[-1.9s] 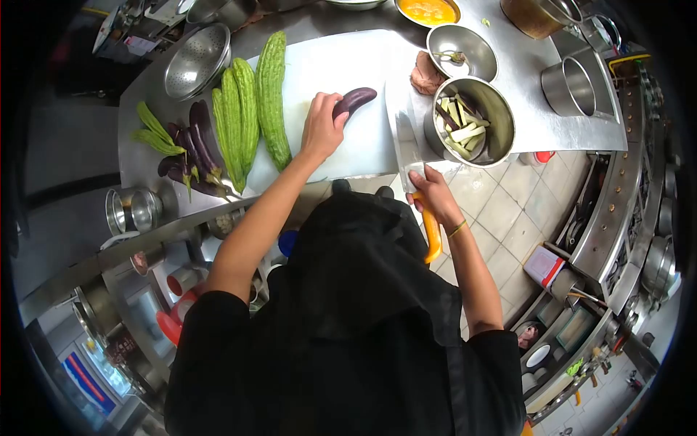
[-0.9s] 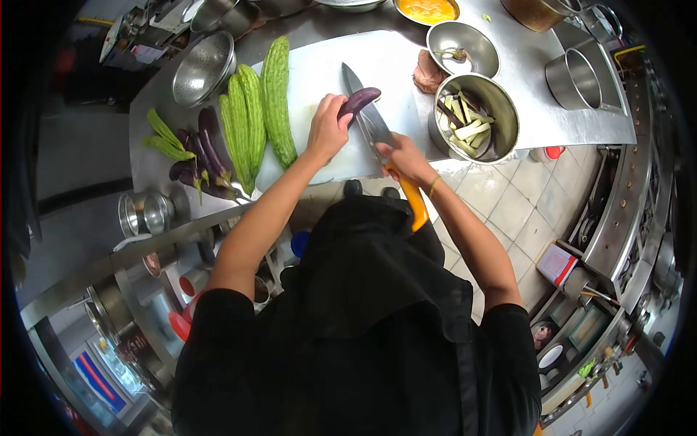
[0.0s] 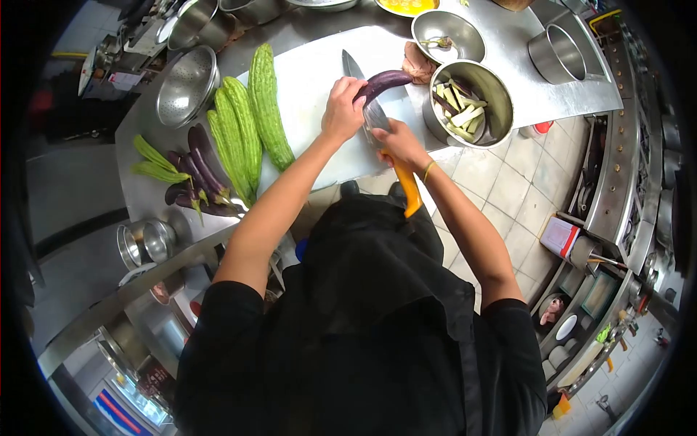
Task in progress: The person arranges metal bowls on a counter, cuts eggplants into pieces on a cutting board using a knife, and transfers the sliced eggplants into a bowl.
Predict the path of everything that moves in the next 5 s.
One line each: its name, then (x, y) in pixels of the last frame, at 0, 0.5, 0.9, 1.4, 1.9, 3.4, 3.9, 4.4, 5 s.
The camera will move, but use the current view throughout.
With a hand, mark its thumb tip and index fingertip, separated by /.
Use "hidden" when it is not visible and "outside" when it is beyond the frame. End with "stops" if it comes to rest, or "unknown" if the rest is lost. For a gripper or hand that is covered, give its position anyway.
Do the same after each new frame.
large knife with orange handle: (377, 120) (374, 122) (369, 147) (373, 169) (441, 183) (398, 109) (413, 128) (390, 116) (397, 119)
long purple eggplant: (368, 89) (364, 96) (365, 99) (352, 82) (350, 72) (346, 102) (355, 98) (356, 96) (368, 98)
left hand: (362, 98)/(366, 83) (331, 122)/(330, 118) (332, 119)/(331, 118) (330, 117)/(328, 116) (361, 83)/(351, 64) (366, 99)/(365, 85) (368, 99)/(369, 88) (363, 95)/(362, 86) (358, 107)/(357, 94)
right hand: (374, 132)/(375, 133) (372, 133)/(375, 132) (373, 162)/(374, 161) (377, 183)/(377, 183) (439, 208)/(438, 202) (398, 126)/(401, 125) (412, 146)/(414, 140) (387, 126)/(391, 128) (393, 130)/(393, 128)

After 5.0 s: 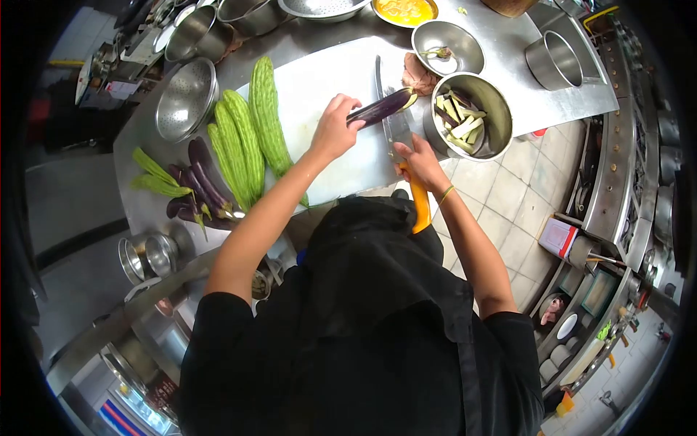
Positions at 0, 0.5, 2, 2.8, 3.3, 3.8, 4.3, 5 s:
large knife with orange handle: (399, 133) (386, 150) (400, 202) (369, 145) (396, 168) (433, 175) (408, 144) (379, 124)
long purple eggplant: (370, 112) (373, 114) (372, 104) (369, 99) (384, 91) (367, 102) (348, 119) (349, 120)
left hand: (360, 122)/(359, 109) (365, 127)/(363, 116) (339, 137)/(337, 130) (340, 137)/(338, 125) (407, 50)/(400, 21) (358, 126)/(363, 97) (365, 137)/(355, 107) (354, 139)/(347, 110)
right hand: (395, 144)/(395, 142) (383, 161)/(384, 159) (417, 226)/(421, 216) (398, 170)/(395, 159) (418, 206)/(424, 196) (443, 217)/(449, 210) (440, 187)/(441, 176) (402, 143)/(401, 131)

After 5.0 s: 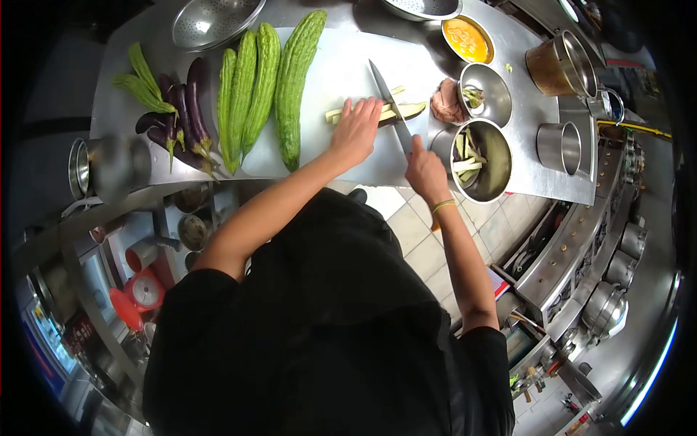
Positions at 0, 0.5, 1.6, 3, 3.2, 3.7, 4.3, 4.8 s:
large knife with orange handle: (400, 129) (385, 159) (520, 207) (535, 219) (541, 219) (541, 220) (541, 220) (530, 218)
long purple eggplant: (378, 112) (371, 113) (382, 113) (394, 109) (402, 103) (402, 109) (467, 122) (471, 159)
left hand: (370, 131)/(378, 102) (353, 137)/(354, 115) (370, 123)/(377, 102) (407, 107)/(404, 89) (421, 118)/(416, 95) (412, 126)/(421, 108) (482, 149)/(490, 126) (434, 124)/(443, 106)
right hand: (412, 155)/(415, 145) (401, 203)/(407, 192) (508, 229)/(509, 226) (521, 244)/(525, 232) (525, 244)/(530, 231) (526, 245)/(531, 231) (526, 247)/(530, 235) (511, 243)/(516, 233)

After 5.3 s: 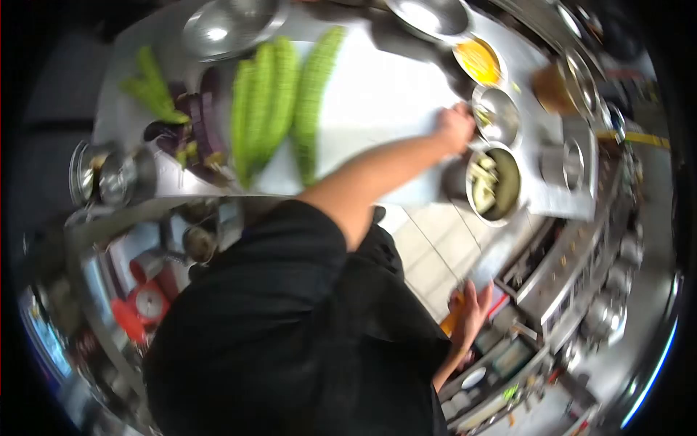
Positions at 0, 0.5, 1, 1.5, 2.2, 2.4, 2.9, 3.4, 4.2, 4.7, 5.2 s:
large knife with orange handle: (492, 259) (517, 260) (401, 190) (438, 209) (442, 191) (443, 193) (436, 196) (437, 157) (411, 147) (403, 169) (400, 206)
long purple eggplant: (211, 111) (211, 111) (215, 109) (361, 101) (407, 132) (405, 132) (407, 131) (428, 128) (419, 120) (408, 117) (405, 116)
left hand: (462, 141)/(463, 123) (503, 150)/(511, 129) (216, 94)/(206, 78) (358, 116)/(394, 85) (419, 133)/(426, 125) (420, 135)/(425, 126) (418, 133)/(425, 126) (414, 126)/(424, 116) (388, 130)/(397, 121) (362, 149)/(361, 148) (358, 145)/(356, 144)
right hand: (469, 282)/(482, 268) (491, 277)/(508, 271) (400, 232)/(402, 227) (435, 225)/(431, 226) (441, 198)/(436, 194) (444, 199)/(439, 193) (433, 206)/(429, 206) (435, 162)/(429, 160) (408, 157)/(407, 157) (401, 183)/(403, 187) (404, 222)/(406, 223)

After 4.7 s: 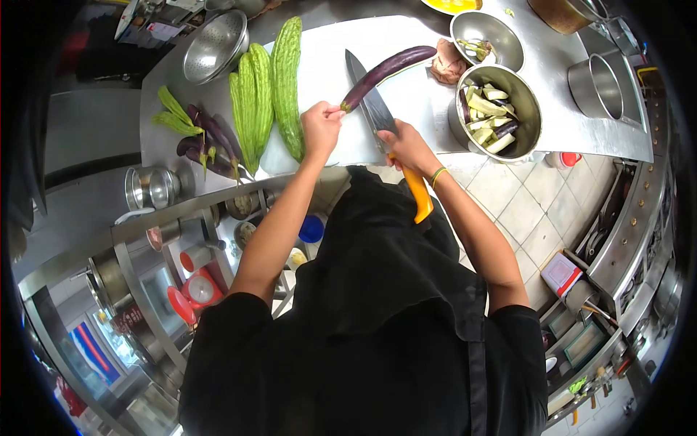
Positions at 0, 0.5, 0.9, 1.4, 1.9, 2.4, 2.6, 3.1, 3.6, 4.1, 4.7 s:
large knife with orange handle: (380, 120) (386, 158) (459, 186) (451, 169) (455, 147) (440, 116) (438, 137) (416, 130) (417, 104) (396, 131) (382, 132)
long purple eggplant: (380, 71) (380, 71) (374, 72) (380, 89) (377, 89) (377, 88) (378, 88) (374, 86) (388, 82) stops
left hand: (340, 113)/(339, 113) (338, 111)/(337, 111) (391, 91)/(383, 60) (403, 92)/(406, 75) (400, 90)/(403, 77) (400, 88)/(399, 75) (399, 88)/(398, 76) (389, 86)/(391, 75) (368, 91)/(369, 76) (371, 96)/(369, 86) (342, 113)/(335, 110)
right hand: (381, 134)/(389, 139) (394, 174)/(399, 176) (459, 216)/(460, 216) (450, 191)/(455, 184) (454, 165)/(454, 164) (436, 127)/(441, 125) (435, 152)/(437, 146) (415, 144)/(415, 142) (414, 114)/(417, 111) (394, 149)/(394, 142) (384, 149)/(385, 145)

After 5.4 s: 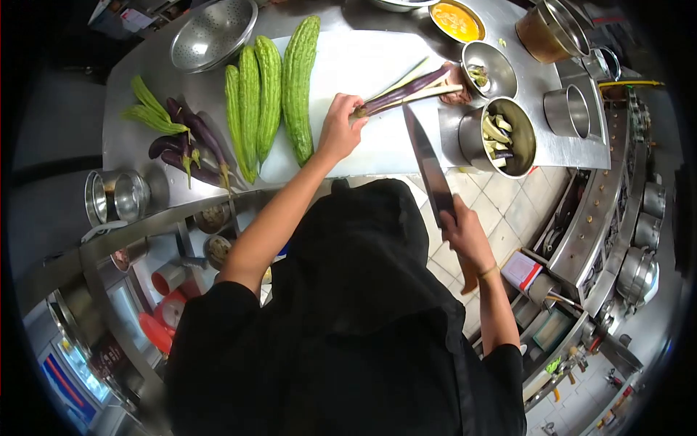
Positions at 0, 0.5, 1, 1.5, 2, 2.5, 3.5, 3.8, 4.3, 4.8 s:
large knife with orange handle: (437, 187) (389, 136) (526, 121) (550, 147) (479, 127) (460, 121) (452, 121) (450, 122) (453, 118) (428, 132)
long purple eggplant: (401, 93) (404, 86) (428, 81) (407, 85) (376, 98) (374, 97) (391, 93) (387, 94) (383, 96) (377, 99)
left hand: (362, 117)/(363, 104) (359, 115)/(363, 103) (460, 113)/(460, 100) (421, 98)/(412, 67) (386, 108)/(392, 86) (379, 110)/(387, 87) (406, 104)/(414, 77) (399, 112)/(405, 79) (395, 112)/(394, 81) (389, 115)/(386, 87)
right hand: (442, 213)/(444, 207) (404, 169)/(411, 161) (520, 149)/(519, 147) (547, 177)/(544, 175) (486, 165)/(490, 153) (459, 150)/(465, 131) (457, 155)/(460, 131) (458, 153)/(460, 128) (460, 158)/(462, 131) (448, 177)/(447, 153)

